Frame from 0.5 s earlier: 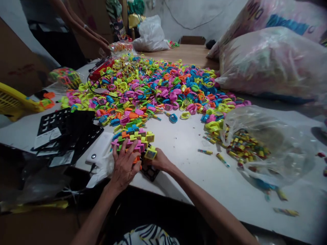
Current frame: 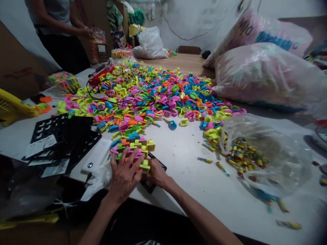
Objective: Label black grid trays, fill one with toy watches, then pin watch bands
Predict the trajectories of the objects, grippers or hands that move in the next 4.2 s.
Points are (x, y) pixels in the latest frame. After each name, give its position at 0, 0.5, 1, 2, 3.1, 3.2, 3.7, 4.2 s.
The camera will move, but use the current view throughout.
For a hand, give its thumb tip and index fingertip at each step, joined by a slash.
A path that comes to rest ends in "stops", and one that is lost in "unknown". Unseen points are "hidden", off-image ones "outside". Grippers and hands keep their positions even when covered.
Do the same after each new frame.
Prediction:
black grid tray: (147, 170) (141, 174) (140, 179) (139, 169) (141, 169) (141, 170) (140, 171) (144, 173)
yellow toy watch: hidden hidden hidden (160, 130) (159, 131) (163, 139) (144, 157) hidden
left hand: (140, 167)/(144, 154) (140, 166)/(144, 153) (139, 179)/(140, 168) (138, 167)/(137, 160) (141, 165)/(142, 152) (141, 165)/(141, 153) (141, 165)/(143, 152) (148, 166)/(150, 151)
right hand: (142, 171)/(141, 171) (143, 172)/(142, 170) (154, 160)/(152, 163) (150, 164)/(154, 163) (162, 139)/(160, 140) (157, 150)/(156, 151) (144, 165)/(141, 163) (182, 134)/(182, 134)

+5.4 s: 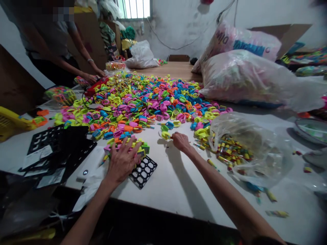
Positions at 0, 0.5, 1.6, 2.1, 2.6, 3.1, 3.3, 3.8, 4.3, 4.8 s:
yellow toy watch: (166, 135) (150, 163) hidden hidden hidden hidden hidden hidden hidden hidden
green toy watch: (165, 128) (165, 128) (158, 149) (147, 159) (136, 166) (130, 173) (131, 164) (136, 159) (139, 156) hidden
orange toy watch: hidden hidden hidden hidden hidden hidden (135, 124) (135, 124) (161, 132) (164, 136)
left hand: (139, 154)/(141, 142) (135, 157)/(138, 146) (137, 167)/(141, 156) (137, 167)/(141, 157) (146, 168)/(146, 155) (142, 170)/(145, 155) (132, 167)/(137, 151) (143, 168)/(143, 159) (145, 163)/(146, 148) (144, 166)/(147, 156)
right hand: (174, 140)/(171, 141) (143, 172)/(143, 168) (167, 155)/(168, 151) (142, 172)/(143, 170) (137, 173)/(136, 169) (154, 144)/(151, 144) (140, 130)/(138, 128) (143, 130)/(142, 128) (162, 132)/(161, 132) (148, 136)/(146, 136)

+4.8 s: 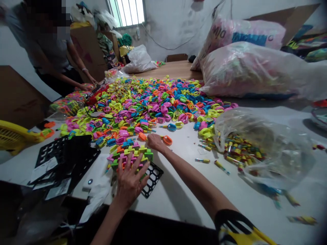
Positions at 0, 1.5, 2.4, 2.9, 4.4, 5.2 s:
black grid tray: (144, 174) (142, 174) (140, 171) (141, 172) (141, 168) (138, 161)
orange toy watch: (167, 140) (170, 139) (156, 163) (149, 166) hidden hidden
left hand: (147, 174)/(150, 163) (149, 172)/(150, 161) (150, 172)/(150, 161) (151, 171)/(152, 159) (150, 171)/(153, 158) (148, 157)/(148, 145)
right hand: (150, 142)/(149, 141) (163, 140)/(158, 139) (152, 171)/(153, 173) (157, 141)/(152, 140) unknown

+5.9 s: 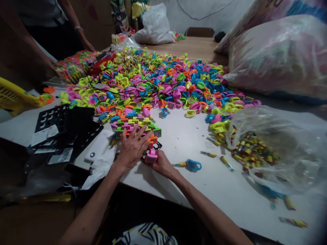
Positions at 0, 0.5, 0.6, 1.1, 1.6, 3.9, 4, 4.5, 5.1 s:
black grid tray: (142, 142) (143, 141) (143, 141) (143, 141) (140, 135) (136, 144) (138, 140) stops
pink toy watch: (151, 157) (149, 166) (149, 167) (148, 157) hidden hidden hidden hidden hidden
blue toy watch: (193, 165) (196, 166) (189, 155) (168, 149) (153, 152) (152, 163) (154, 158) stops
blue toy watch: (165, 112) (165, 112) (165, 112) (165, 112) (165, 112) (154, 154) (159, 153) (157, 153) (160, 151)
orange toy watch: hidden hidden hidden hidden hidden (171, 115) (171, 114) (171, 140) (161, 146)
left hand: (149, 143)/(153, 132) (149, 150)/(155, 139) (150, 153)/(157, 144) (151, 160)/(150, 153) (155, 152)/(159, 142) (155, 159)/(157, 144) (157, 157)/(158, 144) (155, 156)/(157, 146) (156, 157)/(161, 142)
right hand: (147, 161)/(148, 162) (175, 163)/(177, 164) (181, 165)/(181, 166) (155, 158)/(155, 155) (156, 155)/(154, 153) (165, 145)/(161, 143) (171, 133)/(167, 130) (163, 151)/(163, 152) (161, 138)/(158, 138)

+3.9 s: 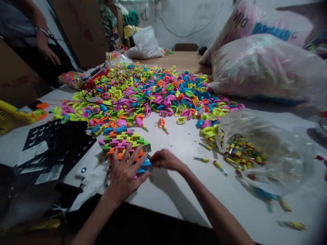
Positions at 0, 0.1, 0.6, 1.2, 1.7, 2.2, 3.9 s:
black grid tray: (128, 154) (129, 150) (128, 149) (128, 150) (128, 149) (134, 146) hidden
blue toy watch: (140, 173) (142, 168) (141, 166) (143, 166) (143, 168) (146, 165) hidden
orange toy watch: (161, 123) (162, 123) (163, 148) (151, 155) (151, 157) (153, 156) hidden
pink toy watch: (139, 122) (139, 122) (139, 122) (139, 122) (166, 133) (156, 153) hidden
right hand: (158, 153)/(154, 151) (163, 140)/(160, 138) (156, 159)/(156, 160) (153, 146)/(151, 147) (160, 147)/(159, 148) (150, 158)/(152, 159) outside

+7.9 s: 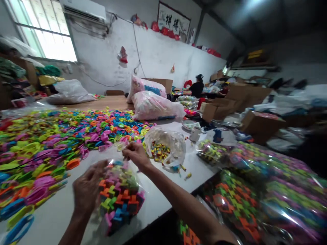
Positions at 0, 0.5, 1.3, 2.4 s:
black grid tray: (120, 197) (120, 197) (120, 197) (120, 220)
pink toy watch: (141, 196) (141, 196) (141, 196) (144, 232)
clear plastic bag: (117, 174) (112, 155) (106, 128) (105, 185)
left hand: (102, 164)/(102, 165) (106, 148)/(106, 144) (80, 143)/(76, 145) unknown
right hand: (123, 152)/(123, 153) (114, 162)/(116, 154) (127, 130)/(128, 129) (127, 189)/(129, 190)

